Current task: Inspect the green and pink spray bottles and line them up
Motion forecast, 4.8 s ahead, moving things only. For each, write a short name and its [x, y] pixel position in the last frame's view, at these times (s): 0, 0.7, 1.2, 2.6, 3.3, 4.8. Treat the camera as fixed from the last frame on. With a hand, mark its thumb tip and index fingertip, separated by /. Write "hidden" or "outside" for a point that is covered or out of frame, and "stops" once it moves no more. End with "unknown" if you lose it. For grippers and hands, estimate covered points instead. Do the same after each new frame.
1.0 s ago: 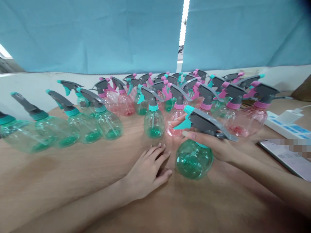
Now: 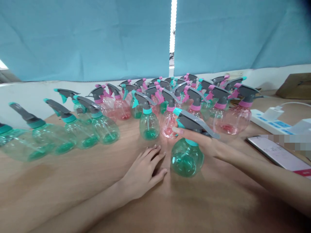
green spray bottle: [189, 148] [185, 148] [170, 148] [126, 122] [126, 119] [126, 119]
green spray bottle: [149, 118] [149, 118] [149, 118] [149, 118] [149, 118] [150, 141]
left hand: [166, 170]/[166, 154] [162, 171]/[162, 156] [137, 180]/[143, 170] [129, 195]/[138, 188] [130, 193]/[138, 184] [130, 177]/[132, 162]
right hand: [175, 131]/[171, 131] [174, 141]/[178, 132] [165, 157]/[170, 145] [120, 125]/[129, 109] [125, 134]/[124, 119] [139, 129]/[163, 131]

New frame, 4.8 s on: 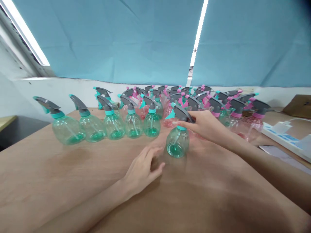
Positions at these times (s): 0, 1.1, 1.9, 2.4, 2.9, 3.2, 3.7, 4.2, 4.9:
green spray bottle: [179, 135] [206, 144] [210, 139] stops
left hand: [161, 163]/[163, 150] [211, 171]/[205, 141] [185, 162]/[183, 146] [185, 161]/[183, 145] [186, 162]/[184, 146] stops
right hand: [175, 123]/[194, 126] [200, 132]/[193, 124] [207, 131]/[214, 132] [205, 131]/[213, 134] unknown

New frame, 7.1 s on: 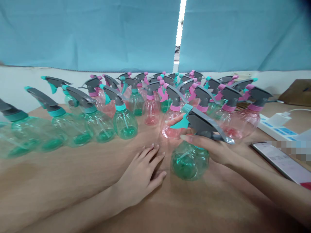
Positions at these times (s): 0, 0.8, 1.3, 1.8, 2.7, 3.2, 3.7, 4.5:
right hand: [181, 136]/[180, 135] [181, 136]/[185, 139] [182, 136]/[185, 141] [186, 133]/[188, 138] [182, 132]/[186, 135] [182, 133]/[183, 135] [182, 133]/[187, 137] [180, 132]/[184, 131]

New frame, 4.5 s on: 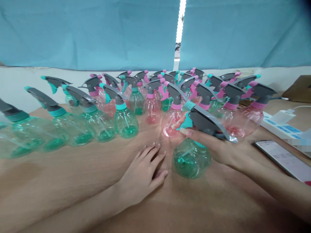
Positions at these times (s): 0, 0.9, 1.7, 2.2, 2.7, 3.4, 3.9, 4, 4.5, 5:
green spray bottle: [194, 146] [194, 147] [195, 147] [194, 146] [196, 147] [195, 148] [192, 146] [192, 146] [193, 147] [154, 135]
right hand: [182, 131]/[186, 130] [181, 131]/[189, 136] [182, 133]/[189, 135] [183, 133]/[188, 135] [184, 132]/[192, 138] [183, 130]/[183, 134] [183, 127]/[195, 140] [184, 127]/[196, 139] [189, 155]/[200, 146] [145, 144]/[160, 133]

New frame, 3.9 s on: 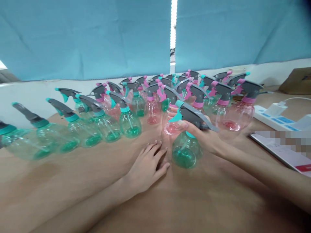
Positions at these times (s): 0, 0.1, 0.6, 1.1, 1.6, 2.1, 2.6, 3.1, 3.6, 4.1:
green spray bottle: [188, 139] [188, 139] [191, 140] [157, 132] [151, 122] [150, 119] stops
pink spray bottle: [173, 114] [173, 114] [173, 114] [173, 114] [173, 114] [173, 114] [173, 114] [173, 114] [172, 115] [180, 134]
left hand: [168, 164]/[167, 149] [168, 164]/[167, 150] [166, 165]/[165, 152] [149, 168]/[148, 168] [150, 168]/[151, 164] [151, 169]/[153, 161] [151, 168]/[154, 161] [150, 167]/[153, 160] stops
right hand: [179, 123]/[190, 133] [179, 123]/[191, 133] [186, 147]/[196, 139] [147, 140]/[160, 130] [143, 125]/[152, 113] [142, 121]/[151, 107] [148, 124]/[155, 109] [177, 119]/[181, 112] [168, 118]/[175, 110] [179, 138]/[183, 120]

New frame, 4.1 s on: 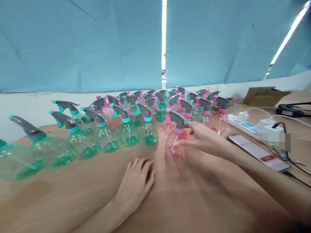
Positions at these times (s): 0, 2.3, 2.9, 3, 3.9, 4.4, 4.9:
pink spray bottle: [177, 138] hidden [188, 144] [188, 144] [190, 145] stops
left hand: [151, 171]/[153, 165] [172, 163]/[173, 155] stops

